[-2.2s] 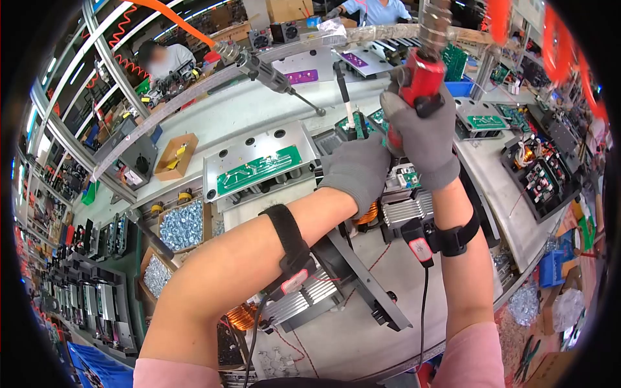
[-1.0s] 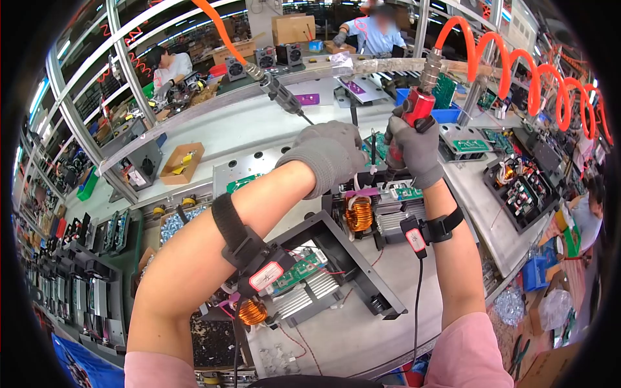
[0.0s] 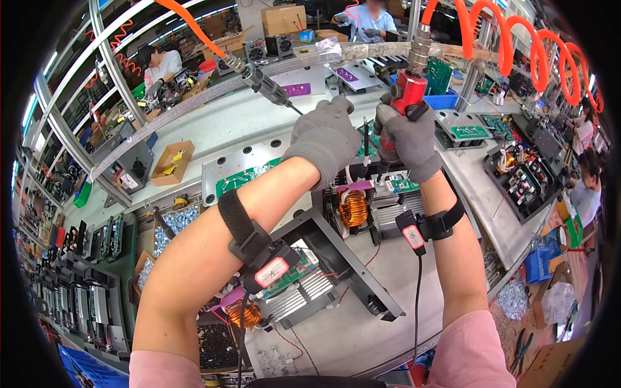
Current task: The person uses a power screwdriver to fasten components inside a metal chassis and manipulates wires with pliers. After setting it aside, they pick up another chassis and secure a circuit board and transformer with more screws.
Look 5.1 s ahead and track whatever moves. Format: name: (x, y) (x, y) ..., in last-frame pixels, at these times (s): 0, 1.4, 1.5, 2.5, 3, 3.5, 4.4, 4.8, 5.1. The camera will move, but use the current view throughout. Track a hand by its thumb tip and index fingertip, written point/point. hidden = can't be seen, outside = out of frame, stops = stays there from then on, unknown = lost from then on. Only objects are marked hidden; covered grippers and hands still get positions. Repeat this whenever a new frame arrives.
red power screwdriver: (403, 110) (377, 106) (375, 104) (397, 108) (400, 136) (493, 327) outside outside outside
long black and white cable: (347, 173) (342, 142) stops
brass screw: hidden hidden hidden hidden hidden hidden (185, 340) (215, 348) (233, 337)
left hand: (338, 130)/(342, 111) (338, 176)/(347, 145) (338, 176)/(348, 145) (163, 201)/(175, 134) (141, 325)/(137, 309) (203, 286)/(208, 274) (166, 331)/(187, 332) (194, 331)/(218, 339) (212, 316)/(238, 333)
right hand: (377, 109)/(384, 101) (366, 78)/(367, 71) (364, 76)/(365, 72) (377, 112)/(379, 101) (398, 110)/(395, 100) (533, 345)/(545, 238) outside outside outside

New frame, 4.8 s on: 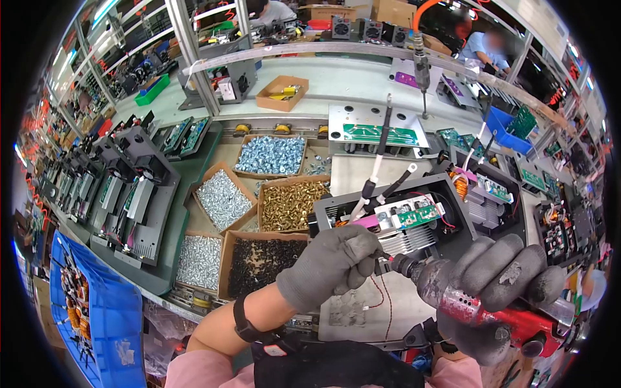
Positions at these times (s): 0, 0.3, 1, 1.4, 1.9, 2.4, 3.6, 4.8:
red power screwdriver: (480, 310) (496, 296) (490, 129) (481, 129) (471, 148) (479, 163) (506, 176) (552, 197)
long black and white cable: (377, 163) (377, 163) (373, 164) (370, 163) (395, 179) (410, 189) (412, 189) hidden
brass screw: (379, 259) (396, 251) (428, 164) (425, 163) hidden hidden hidden hidden
left hand: (376, 234)/(376, 253) (391, 224)/(394, 251) (381, 196)/(380, 170) (383, 199)/(380, 183) (374, 200)/(379, 183) (386, 194)/(374, 187) (386, 204)/(400, 192) (432, 147)/(423, 167)
right hand: (493, 348)/(536, 287) (504, 326)/(539, 283) (501, 103)/(494, 105) (489, 104)/(482, 107) (470, 124)/(455, 125) (480, 148)/(477, 124) (497, 164)/(511, 141) (558, 204)/(582, 151)

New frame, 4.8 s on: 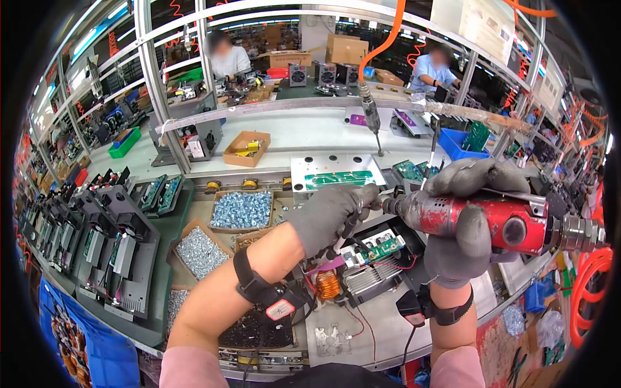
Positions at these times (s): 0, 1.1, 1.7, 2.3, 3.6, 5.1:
red power screwdriver: (466, 218) (444, 183) (448, 188) (430, 186) (433, 186) (519, 201)
short black cable: hidden hidden hidden (392, 205) (381, 239) hidden
left hand: (378, 192)/(373, 209) (375, 237)/(362, 233) (376, 244)/(364, 239) (364, 236)/(359, 229) (363, 241)/(342, 233) (425, 185)/(426, 196)
right hand: (468, 224)/(497, 171) (428, 177)/(446, 143) (440, 177)/(444, 165) (419, 180)/(422, 161) (418, 183)/(421, 165) (540, 203)/(541, 161)

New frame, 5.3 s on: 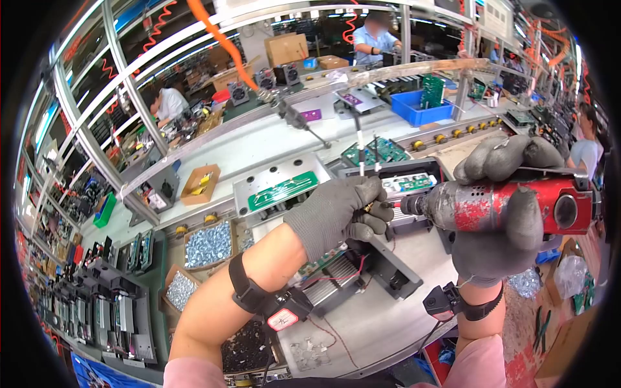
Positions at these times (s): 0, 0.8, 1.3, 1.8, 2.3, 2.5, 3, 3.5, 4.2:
red power screwdriver: (495, 206) (489, 147) (438, 105) (429, 109) (443, 121) (447, 132) (427, 125) (444, 110) (459, 115)
long black and white cable: (360, 141) (360, 141) (356, 141) (366, 144) (388, 143) (388, 144) (388, 143) (377, 127) (377, 127)
brass screw: (370, 208) (401, 166) (391, 126) hidden hidden hidden hidden hidden hidden
left hand: (376, 181)/(383, 199) (394, 145)/(412, 174) (373, 164)/(361, 155) (379, 168)/(375, 162) (392, 174)/(379, 168) (392, 174)/(379, 168) (392, 174)/(379, 169) (365, 133)/(371, 133) (397, 127)/(401, 146)
right hand: (533, 201)/(523, 132) (498, 146)/(499, 105) (446, 87)/(437, 90) (432, 89)/(426, 92) (439, 105)/(432, 106) (444, 117)/(442, 110) (414, 126)/(417, 111) (442, 97)/(444, 73) (463, 110)/(473, 79)

